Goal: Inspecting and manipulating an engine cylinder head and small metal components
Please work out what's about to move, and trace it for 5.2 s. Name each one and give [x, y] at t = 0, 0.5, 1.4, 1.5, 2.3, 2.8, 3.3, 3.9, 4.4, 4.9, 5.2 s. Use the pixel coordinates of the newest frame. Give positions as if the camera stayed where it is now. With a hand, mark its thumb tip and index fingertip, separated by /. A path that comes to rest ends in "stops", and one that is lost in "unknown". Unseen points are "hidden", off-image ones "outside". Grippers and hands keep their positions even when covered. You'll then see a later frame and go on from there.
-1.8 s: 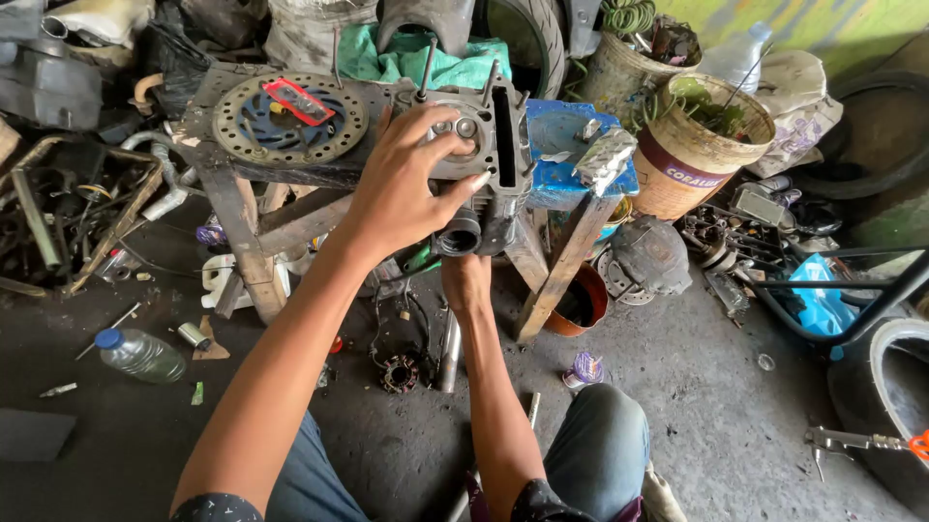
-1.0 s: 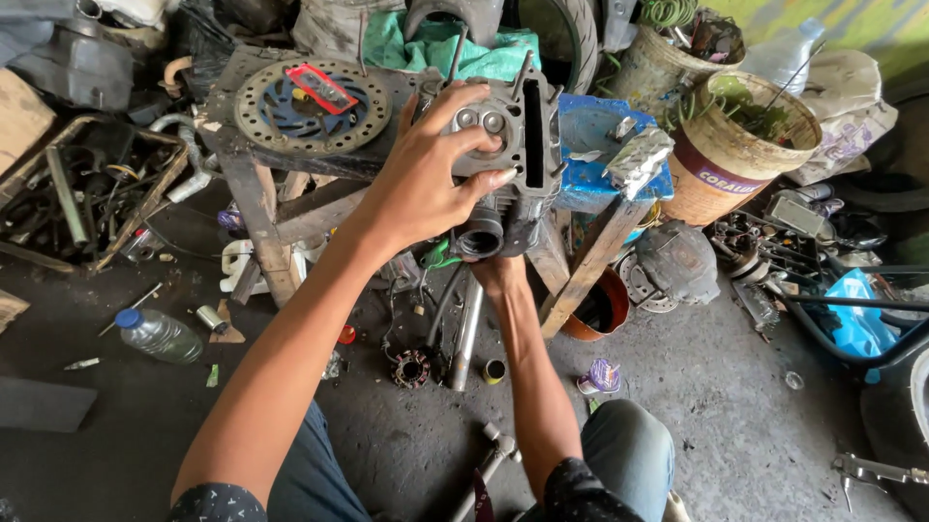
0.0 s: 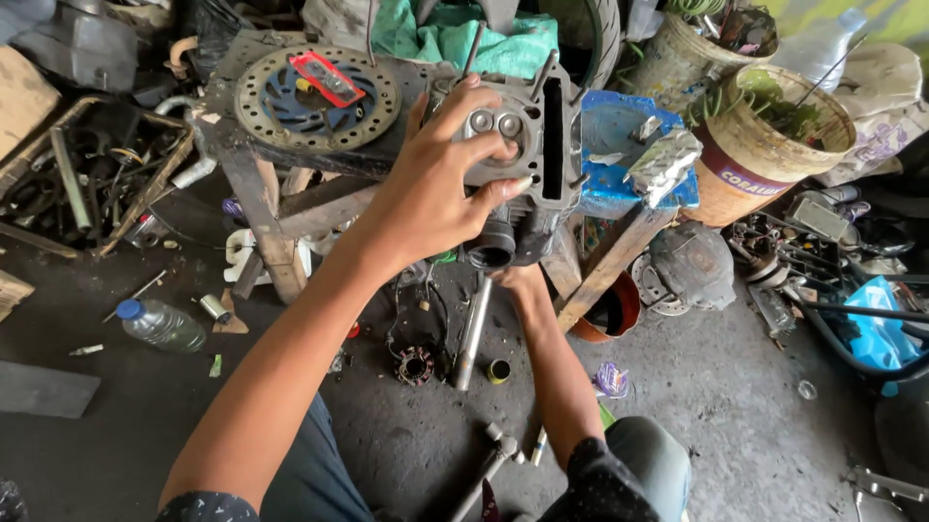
left hand: [515, 187]/[500, 172] [514, 192]/[499, 179] [522, 170]/[495, 107] [519, 167]/[487, 124] [478, 144]/[487, 134] [483, 148]/[487, 127] [481, 141]/[485, 107] [483, 142]/[488, 107] [482, 142]/[489, 105] [485, 141]/[490, 121] [481, 139]/[486, 116]
right hand: [512, 248]/[509, 242] [450, 307]/[439, 306] [457, 258]/[453, 228] [459, 259]/[473, 250] [481, 228]/[466, 209] [484, 229]/[480, 223] [482, 232]/[465, 222] [485, 231]/[463, 220] [483, 227]/[461, 222] [451, 204]/[433, 194] [460, 200]/[453, 194]

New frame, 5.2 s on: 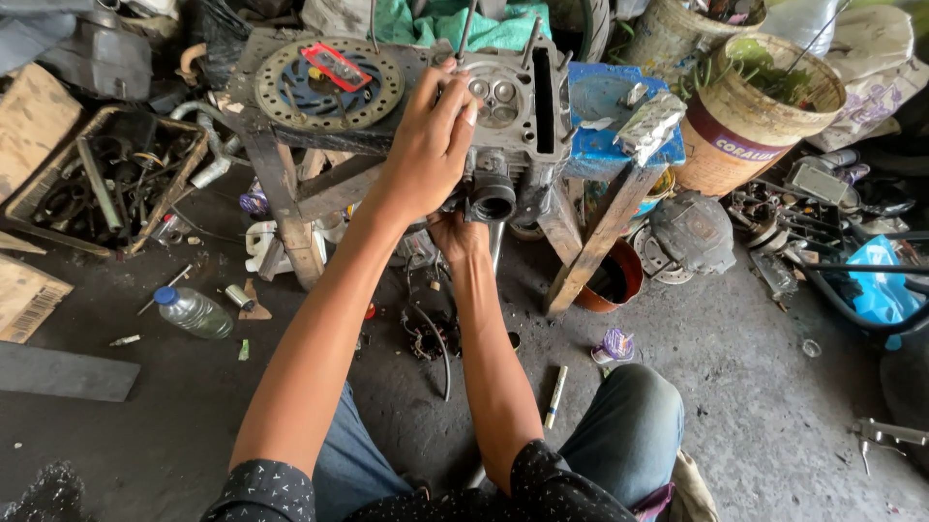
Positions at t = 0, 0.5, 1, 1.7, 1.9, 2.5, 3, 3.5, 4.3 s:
left hand: [475, 110]/[478, 89] [474, 109]/[477, 96] [476, 113]/[477, 102] [484, 114]/[480, 113] [485, 114]/[481, 113] [480, 117]/[478, 117] [483, 118]/[479, 117] [483, 119]/[477, 118] [401, 147]/[408, 131]
right hand: [462, 182]/[455, 177] [457, 187]/[451, 183] [466, 208]/[459, 193] [476, 206]/[464, 217] [473, 206]/[465, 211] [494, 190]/[476, 176] [492, 192]/[480, 182] [485, 193]/[478, 181] [498, 215]/[484, 213]

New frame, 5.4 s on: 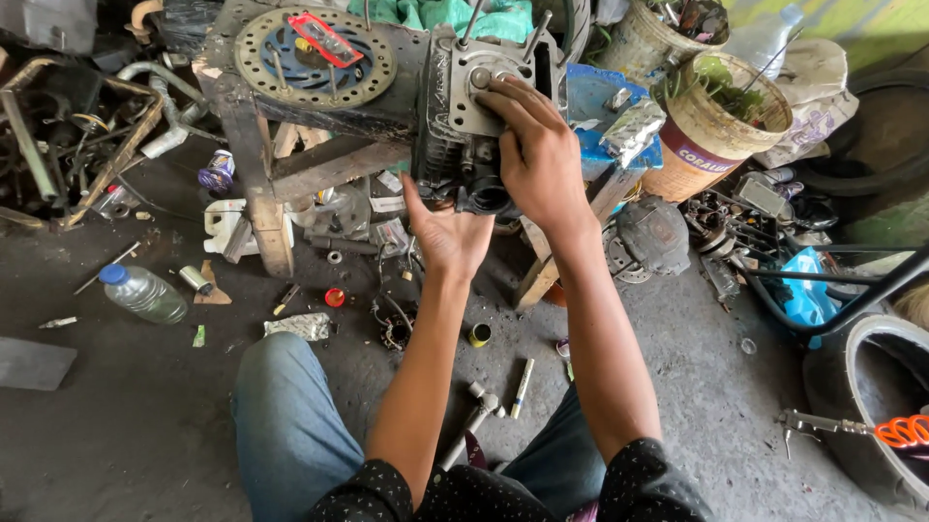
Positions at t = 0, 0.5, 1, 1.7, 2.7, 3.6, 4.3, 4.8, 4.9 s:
small steel engine valve: hidden hidden hidden hidden hidden [402, 327] [398, 318] [428, 312] [438, 326]
left hand: [405, 172]/[453, 143] [418, 188]/[450, 160] [381, 186]/[451, 149] [424, 196]/[446, 203] [397, 270]/[424, 270] [405, 323]/[405, 328] [402, 310]/[404, 329] [438, 308]/[440, 309] [453, 318]/[454, 320]
right hand: [511, 134]/[483, 95] [507, 135]/[482, 97] [507, 132]/[482, 96] [507, 132]/[483, 96] outside/[602, 9] [474, 333]/[484, 319] [466, 338]/[471, 331] [473, 361]/[500, 314] [459, 351]/[490, 310]

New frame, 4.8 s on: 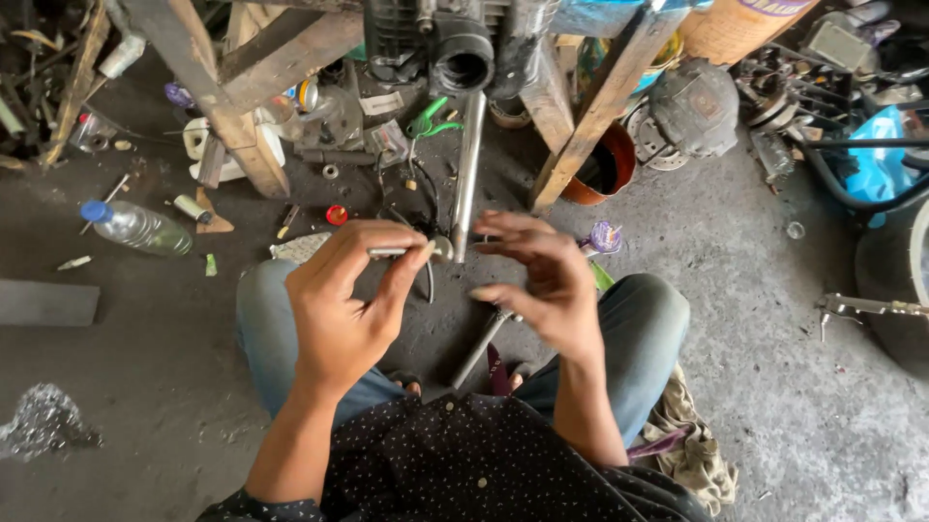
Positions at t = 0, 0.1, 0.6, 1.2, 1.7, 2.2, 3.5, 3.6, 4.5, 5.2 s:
small steel engine valve: [409, 251] [424, 266] [430, 266] [432, 264] [430, 265] [432, 266] [434, 262] [434, 263] [433, 266] [424, 265]
left hand: [422, 245]/[423, 246] [435, 261]/[437, 264] [447, 260]/[444, 269] [450, 259]/[448, 264] [444, 261]/[450, 266] [448, 264]/[454, 270] [452, 260]/[452, 259] [451, 260]/[453, 263] [452, 269]/[440, 262] [441, 266]/[428, 261]
right hand: [477, 296]/[505, 241] [458, 289]/[490, 240] [461, 285]/[491, 262] [464, 282]/[505, 253] [458, 284]/[491, 256] [458, 283]/[491, 256] [477, 304]/[499, 270] [484, 305]/[508, 266] [473, 296]/[490, 258] [474, 302]/[486, 262]

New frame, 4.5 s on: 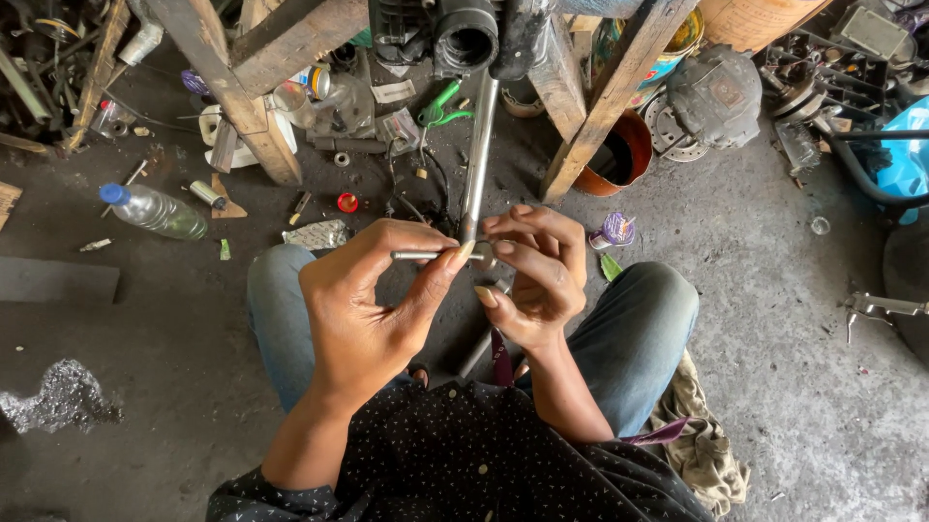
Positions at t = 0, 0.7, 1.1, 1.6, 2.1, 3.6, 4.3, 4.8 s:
small steel engine valve: [440, 255] [432, 255] [428, 256] [359, 221] [353, 221] [381, 249] [382, 251] [372, 252]
left hand: [458, 258]/[446, 251] [447, 255]/[435, 249] [446, 256]/[435, 253] [381, 215]/[362, 217] [373, 214]/[356, 216] [413, 242]/[379, 238] [413, 249]/[380, 246] [401, 246]/[366, 247]
right hand: [481, 287]/[498, 249] [482, 294]/[494, 253] [479, 296]/[483, 253] [489, 244]/[504, 231] [502, 250]/[506, 242] [417, 285]/[442, 246] [414, 290]/[426, 247] [419, 300]/[430, 260]

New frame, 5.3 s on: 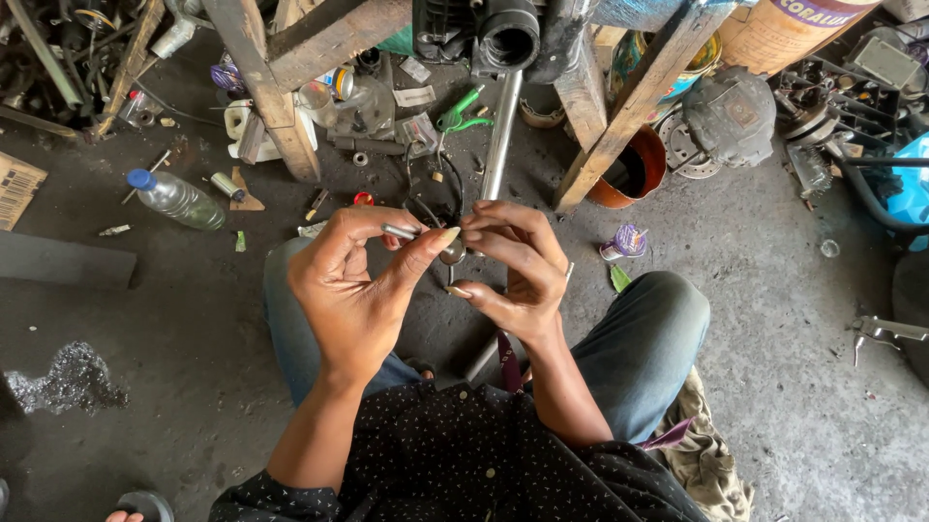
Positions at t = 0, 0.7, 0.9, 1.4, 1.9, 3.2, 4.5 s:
left hand: [451, 235]/[418, 233] [451, 232]/[416, 231] [453, 232]/[418, 231] [449, 232]/[413, 231] [436, 236]/[401, 227] [433, 224]/[406, 227] [448, 223]/[420, 247]
right hand: [455, 286]/[467, 239] [456, 290]/[467, 240] [457, 293]/[468, 249] [457, 288]/[467, 242] [448, 298]/[455, 255] [454, 303]/[459, 269] [474, 260]/[548, 165]

